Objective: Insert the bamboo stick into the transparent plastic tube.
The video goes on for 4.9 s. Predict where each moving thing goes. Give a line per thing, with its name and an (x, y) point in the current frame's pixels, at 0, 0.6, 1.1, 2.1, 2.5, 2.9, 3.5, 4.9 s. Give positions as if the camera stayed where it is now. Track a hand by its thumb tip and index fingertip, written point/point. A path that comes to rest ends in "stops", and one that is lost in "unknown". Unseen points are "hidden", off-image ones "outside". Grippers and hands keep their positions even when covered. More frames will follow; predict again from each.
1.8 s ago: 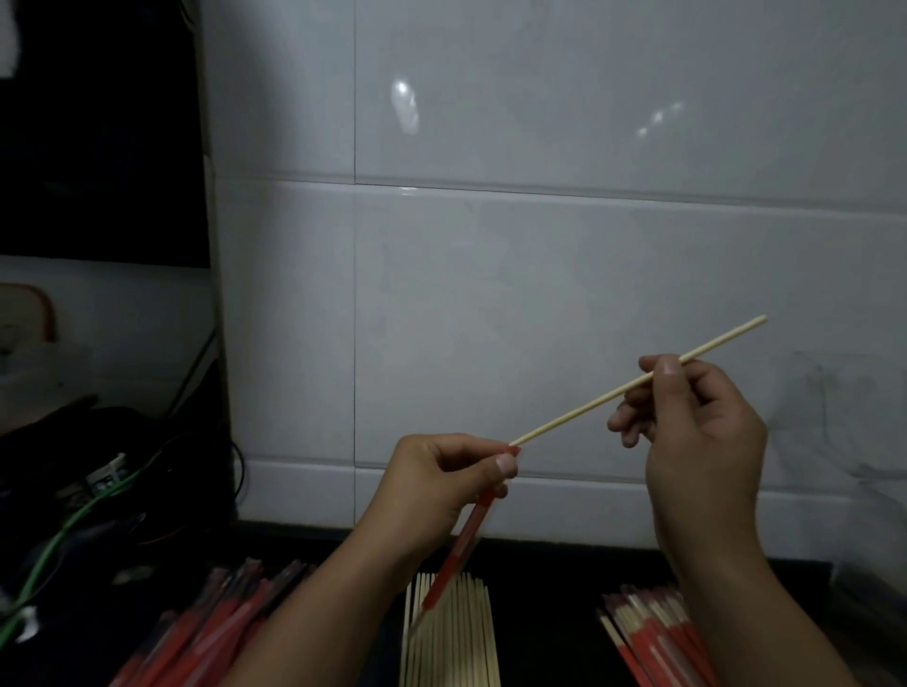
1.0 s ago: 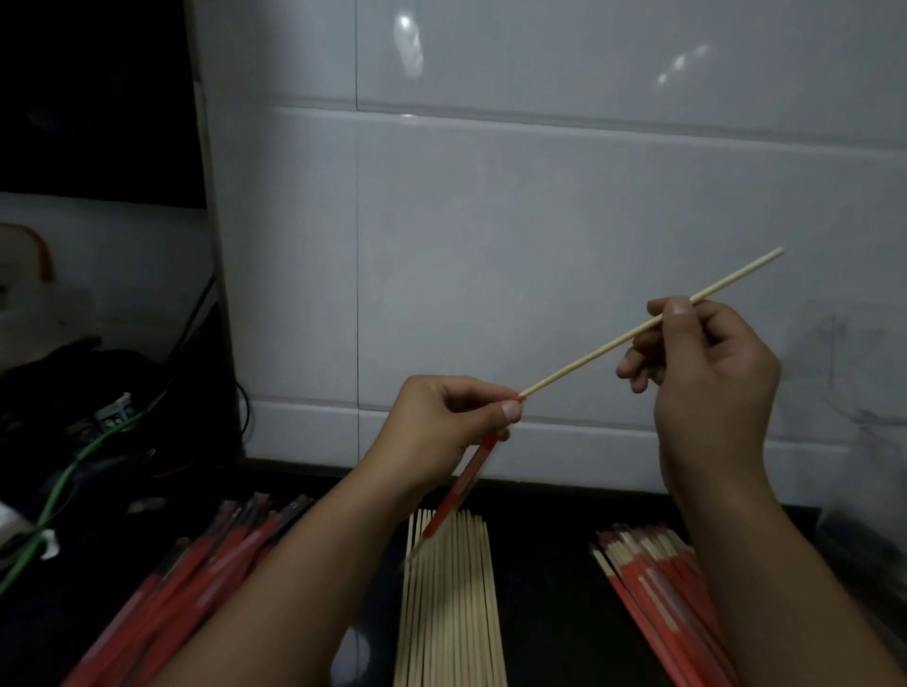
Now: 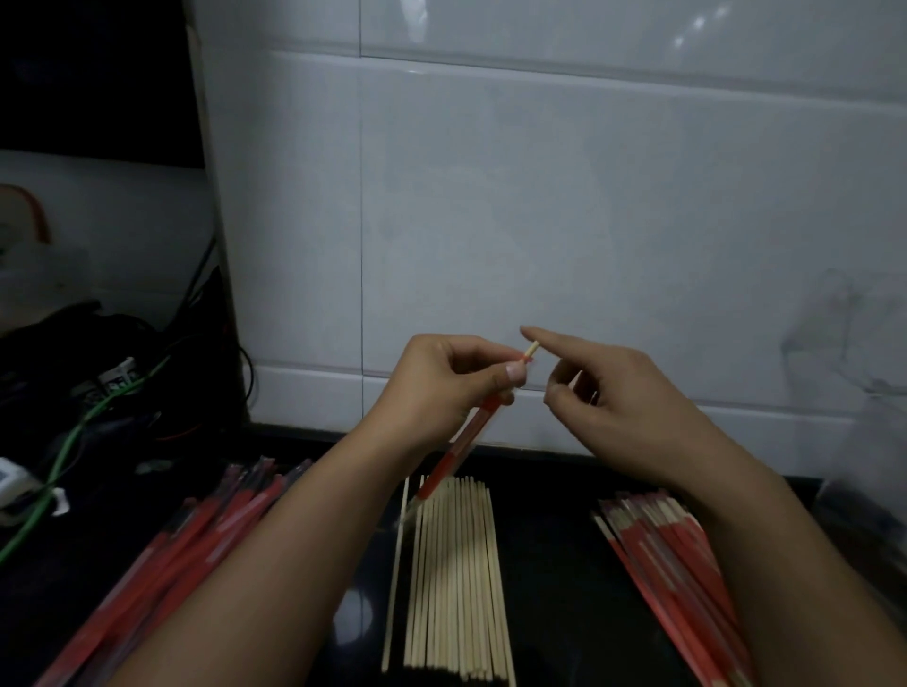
red and clear plastic sleeve: (463, 445) (479, 407) (483, 434) (673, 589) hidden hidden hidden hidden
bamboo stick: (475, 428) (480, 393) (484, 428) hidden hidden hidden hidden hidden
red and clear plastic sleeve: hidden hidden hidden hidden hidden hidden (352, 480) (442, 565)
bamboo stick: hidden hidden hidden hidden (500, 582) (500, 589) (514, 610) (580, 499)
left hand: (516, 364)/(528, 361) (491, 310)/(487, 266) (513, 335)/(521, 318) (384, 488)/(387, 481) (292, 534)/(301, 466) (286, 537)/(308, 498) (380, 466)/(386, 495) (462, 442)/(486, 409)
right hand: (549, 380)/(516, 317) (481, 393)/(465, 391) (501, 406)/(474, 421) (636, 542)/(659, 555) (552, 549)/(555, 541) (497, 577)/(512, 604) (517, 578)/(525, 582) (611, 485)/(602, 481)

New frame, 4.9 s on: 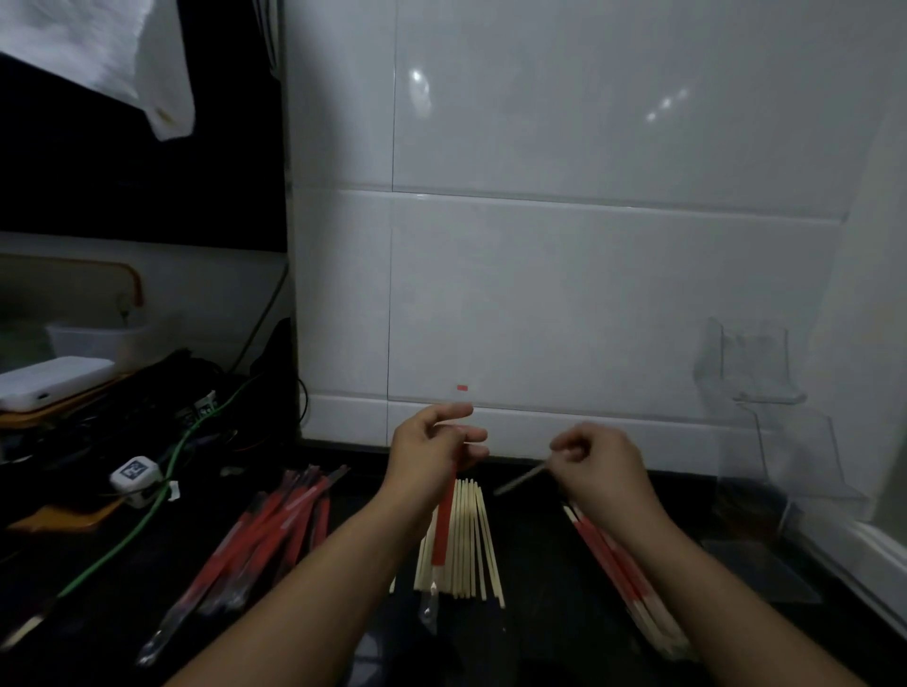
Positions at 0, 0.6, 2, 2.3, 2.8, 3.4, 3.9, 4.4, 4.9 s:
red and clear plastic sleeve: (446, 507) (442, 498) (454, 472) (455, 474) (451, 473) (447, 482) (446, 484) (439, 486) (433, 489)
bamboo stick: (536, 470) (594, 311) (569, 331) (501, 394) hidden hidden hidden hidden hidden
bamboo stick: (490, 544) (490, 544) (490, 544) (490, 544) (490, 544) (501, 538) (529, 421) (564, 339) (570, 349)
left hand: (458, 430)/(473, 410) (467, 413)/(484, 403) (479, 421)/(492, 413) (478, 411)/(493, 407) (462, 396)/(473, 393) (459, 402)/(468, 399) (460, 409)/(467, 405) (457, 408)/(467, 403) (465, 415)/(477, 408)
right hand: (554, 459)/(549, 457) (670, 241)/(661, 256) (632, 252)/(628, 267) (527, 329)/(523, 345) (490, 598)/(505, 572) (516, 588)/(522, 574) (569, 408)/(568, 413) (671, 274)/(664, 282) (669, 284)/(664, 288)

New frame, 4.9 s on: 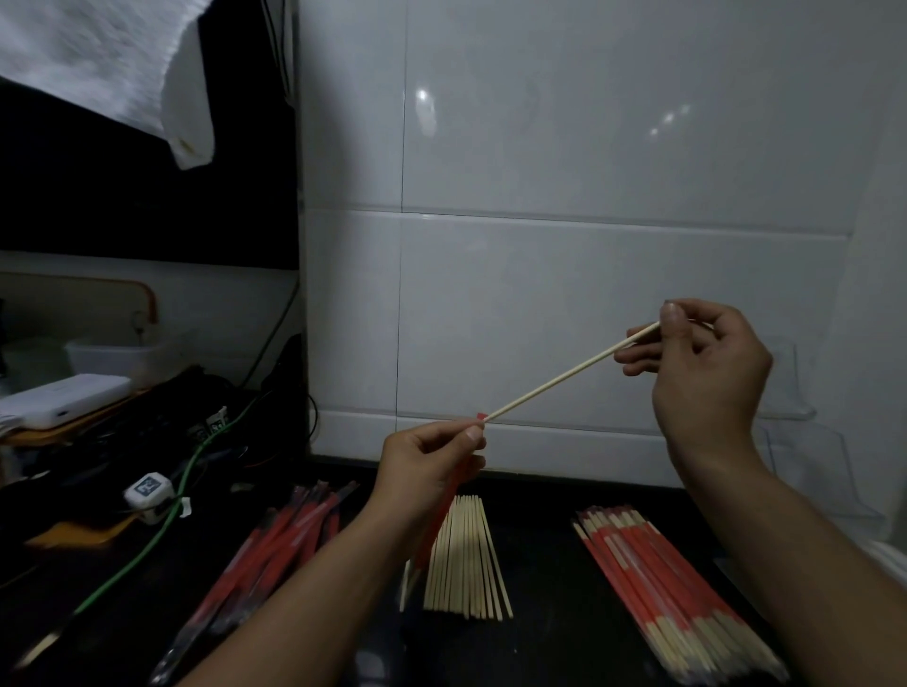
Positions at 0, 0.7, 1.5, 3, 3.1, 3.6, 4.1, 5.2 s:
red and clear plastic sleeve: (444, 507) (447, 504) (470, 514) (572, 511) (618, 548) hidden hidden hidden
bamboo stick: (578, 368) (582, 369) (474, 504) hidden hidden hidden hidden hidden
bamboo stick: hidden hidden hidden hidden hidden hidden (488, 552) (521, 510)
left hand: (475, 433)/(486, 426) (485, 442)/(496, 435) (489, 436)/(503, 427) (482, 472)/(491, 477) (466, 482)/(473, 486) (417, 506)/(424, 504) (331, 513)/(332, 482) (435, 438)/(452, 425)
right hand: (675, 304)/(670, 308) (665, 300)/(657, 304) (513, 416)/(504, 382) (570, 445)/(572, 470) (596, 489)/(609, 513) (573, 517)/(570, 523) (482, 585)/(490, 595) (542, 509)/(542, 520)

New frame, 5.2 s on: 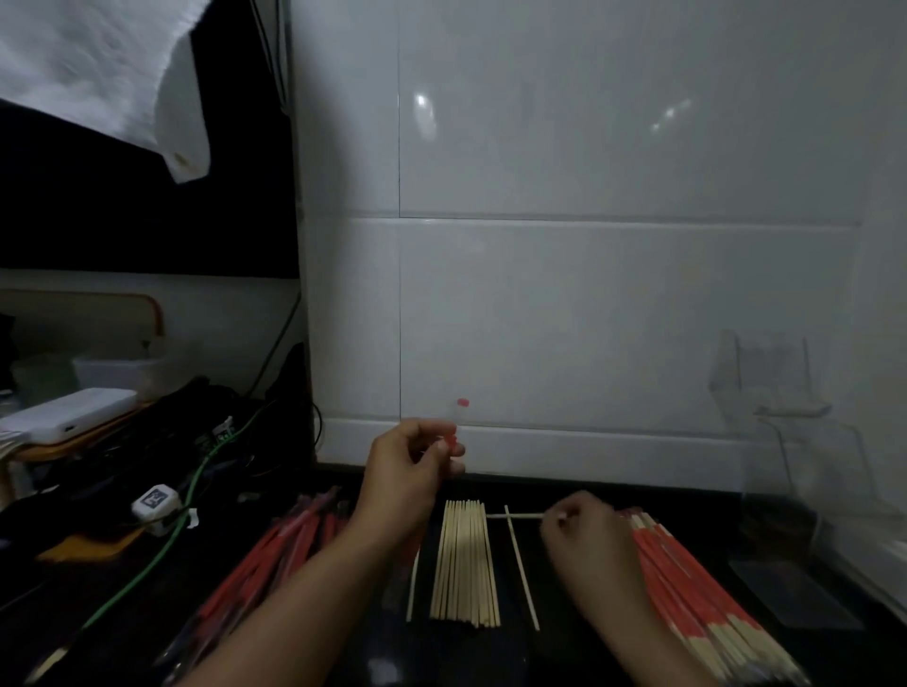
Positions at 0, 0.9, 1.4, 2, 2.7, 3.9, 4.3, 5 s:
red and clear plastic sleeve: (435, 496) (442, 485) (447, 488) (446, 507) (448, 500) (444, 521) (446, 528) (452, 530)
bamboo stick: (527, 516) (581, 342) (578, 349) (458, 474) hidden hidden hidden hidden
bamboo stick: (522, 567) (522, 567) (522, 567) (522, 567) (531, 561) (563, 390) (581, 373) (547, 393)
left hand: (438, 444)/(454, 430) (453, 432)/(470, 438) (458, 438)/(478, 442) (459, 430)/(479, 428) (438, 423)/(454, 416) (462, 448)/(482, 448) (476, 456)/(492, 454) (480, 464)/(497, 464)
right hand: (549, 513)/(550, 525) (663, 268)/(649, 282) (653, 278)/(640, 290) (503, 396)/(493, 365) (542, 610)/(546, 581) (655, 321)/(651, 333) (684, 297)/(675, 308) (608, 322)/(595, 332)

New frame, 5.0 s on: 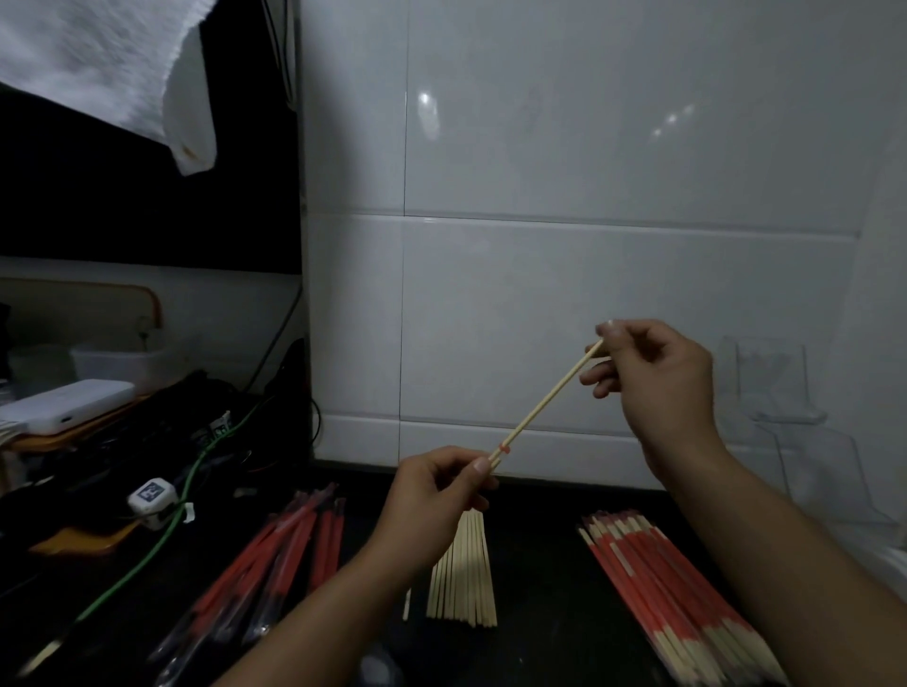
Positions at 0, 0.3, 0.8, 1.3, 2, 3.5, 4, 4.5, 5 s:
red and clear plastic sleeve: (452, 530) (451, 523) (467, 518) (508, 487) (498, 506) (507, 484) (672, 570) hidden hidden
bamboo stick: (551, 395) (463, 494) (469, 500) hidden hidden hidden hidden hidden hidden
bamboo stick: (408, 595) (408, 595) (408, 595) (408, 595) hidden hidden hidden (422, 548) hidden
left hand: (481, 464)/(498, 465) (472, 448)/(490, 446) (472, 445)/(489, 433) (488, 454)/(488, 430) (511, 493)/(517, 495) (512, 495)/(526, 506) (457, 531)/(461, 528) (454, 562)/(431, 537) (467, 561)/(457, 528)
right hand: (612, 326)/(598, 335) (510, 441)/(493, 398) (489, 420)/(488, 431) (502, 392)/(505, 408) (511, 423)/(483, 408) (519, 443)/(507, 461) (629, 527)/(641, 542) (549, 537)/(549, 515) (466, 568)/(462, 544)

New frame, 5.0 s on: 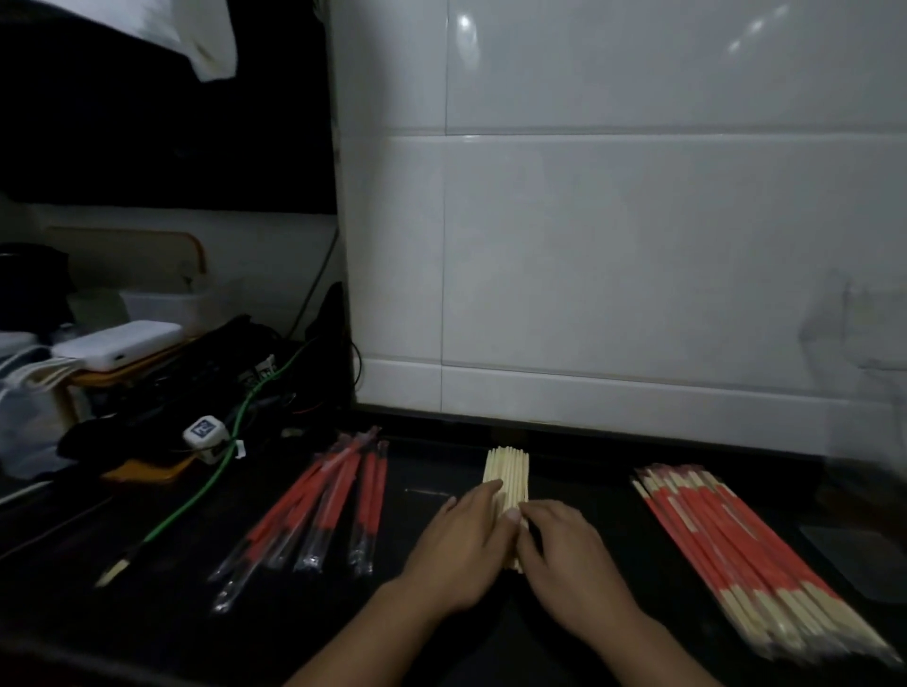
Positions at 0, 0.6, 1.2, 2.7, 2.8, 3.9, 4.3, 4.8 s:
red and clear plastic sleeve: hidden hidden (362, 482) (492, 398) (491, 431) (499, 454) stops
bamboo stick: hidden hidden (538, 512) hidden (605, 418) (632, 338) stops
left hand: (516, 507)/(504, 474) (377, 475)/(382, 443) (380, 467)/(382, 447) (514, 344)/(538, 347) (520, 379)/(542, 376) (525, 403)/(543, 411) (527, 403)/(543, 408) (532, 399)/(542, 403)
right hand: (515, 515)/(510, 491) (510, 549)/(522, 518) (528, 531)/(531, 532) unknown

